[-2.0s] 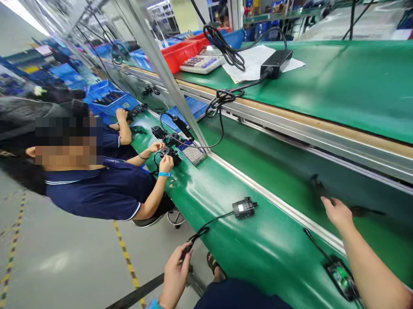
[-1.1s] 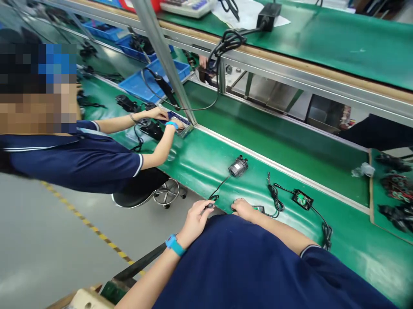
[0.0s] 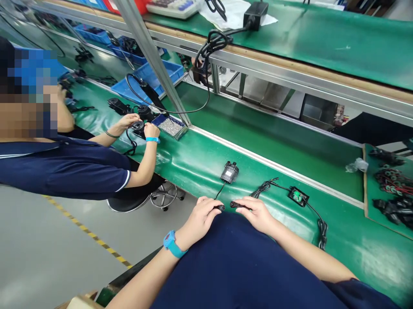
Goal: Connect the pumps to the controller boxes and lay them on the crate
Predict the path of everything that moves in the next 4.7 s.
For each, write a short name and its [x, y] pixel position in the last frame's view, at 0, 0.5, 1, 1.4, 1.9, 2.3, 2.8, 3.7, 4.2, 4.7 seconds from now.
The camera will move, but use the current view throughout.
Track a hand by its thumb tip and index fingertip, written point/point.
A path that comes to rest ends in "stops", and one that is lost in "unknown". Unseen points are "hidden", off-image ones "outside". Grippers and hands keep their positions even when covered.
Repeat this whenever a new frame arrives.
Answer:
left hand: [219, 208]/[224, 208] [223, 212]/[226, 211] [228, 214]/[230, 215] [230, 217]/[229, 219] [219, 214]/[218, 220] [216, 214]/[216, 219] [214, 211]/[218, 213] [215, 210]/[220, 211] [219, 211]/[222, 210] [233, 211]/[223, 194]
right hand: [237, 210]/[232, 206] [234, 215]/[230, 212] [236, 217]/[232, 215] [230, 218]/[232, 218] [217, 216]/[227, 219] [218, 218]/[225, 217] [216, 215]/[223, 219] [217, 218]/[222, 214] [219, 206]/[226, 219] [211, 181]/[210, 192]

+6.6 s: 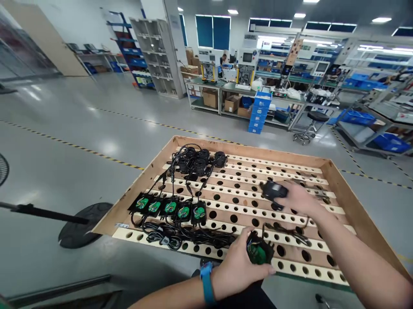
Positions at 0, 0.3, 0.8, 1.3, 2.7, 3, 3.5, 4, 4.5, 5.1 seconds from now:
black pump with cable: [274, 191] [226, 174] [220, 171] [214, 167] [216, 170] stops
black controller box with green circuit board: [259, 252] [227, 207] [226, 217] [226, 217] [231, 215] [219, 207] [215, 212] [213, 201] [206, 205] [213, 211]
left hand: [272, 270]/[255, 228] [235, 211]/[220, 196] [214, 198]/[215, 197] [206, 184]/[206, 180] [237, 188]/[236, 196] [217, 178]/[220, 179] [210, 189]/[205, 187] [215, 195]/[213, 195] [205, 199]/[204, 194] [206, 224]/[205, 202]
right hand: [278, 200]/[276, 187] [226, 176]/[227, 169] [218, 173]/[221, 169] [217, 172]/[217, 164] [235, 224]/[232, 226] [226, 212]/[224, 207] [223, 207]/[223, 214] [204, 246]/[211, 236] [236, 255]/[233, 254] [213, 236]/[215, 215]

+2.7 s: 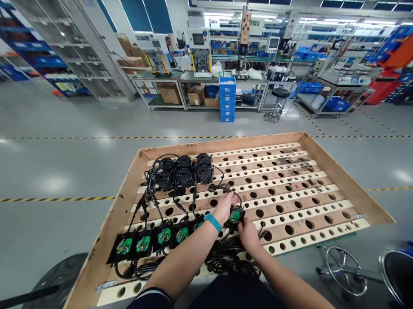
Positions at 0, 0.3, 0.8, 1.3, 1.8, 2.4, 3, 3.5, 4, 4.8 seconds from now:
black controller box with green circuit board: [236, 216] [222, 216] [219, 224] [213, 210] [206, 216] [216, 219] [214, 222] hidden hidden hidden
left hand: [234, 187]/[235, 196] [211, 186]/[213, 184] [205, 198]/[199, 198] [213, 203]/[210, 202] [202, 211]/[199, 205] [212, 236]/[203, 212] [212, 237]/[209, 213] [249, 233]/[251, 222] [373, 306]/[352, 287] outside
right hand: [241, 222]/[239, 225] [231, 217]/[226, 212] [226, 214]/[229, 221] [219, 262]/[222, 246] [254, 257]/[250, 256] [223, 245]/[218, 222] [219, 234]/[218, 231] [303, 289]/[302, 280] outside outside

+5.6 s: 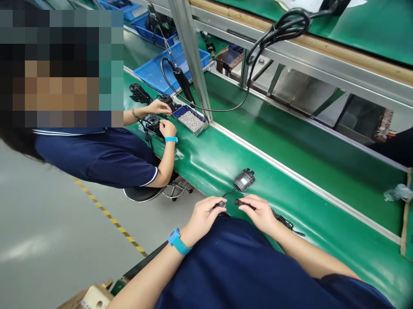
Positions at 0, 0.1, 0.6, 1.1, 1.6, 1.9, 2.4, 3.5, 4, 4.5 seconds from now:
left hand: [224, 206]/[227, 204] [224, 207]/[227, 204] [225, 208]/[233, 198] [229, 209]/[232, 205] [227, 207]/[229, 206] [223, 207]/[224, 207] [222, 207]/[222, 212] [217, 207]/[223, 207] unknown
right hand: [240, 207]/[236, 203] [239, 209]/[234, 205] [238, 210]/[234, 208] [237, 213]/[236, 212] [229, 210]/[230, 208] [223, 209]/[228, 210] [221, 210]/[227, 215] [219, 212]/[226, 221] [217, 211]/[224, 220] [219, 214]/[227, 215]

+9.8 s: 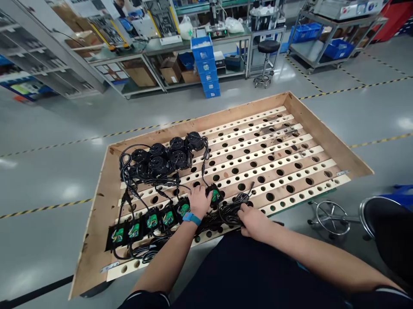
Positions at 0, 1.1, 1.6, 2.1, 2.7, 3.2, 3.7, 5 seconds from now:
right hand: [244, 227]/[241, 218] [251, 218]/[249, 200] outside outside outside outside outside outside

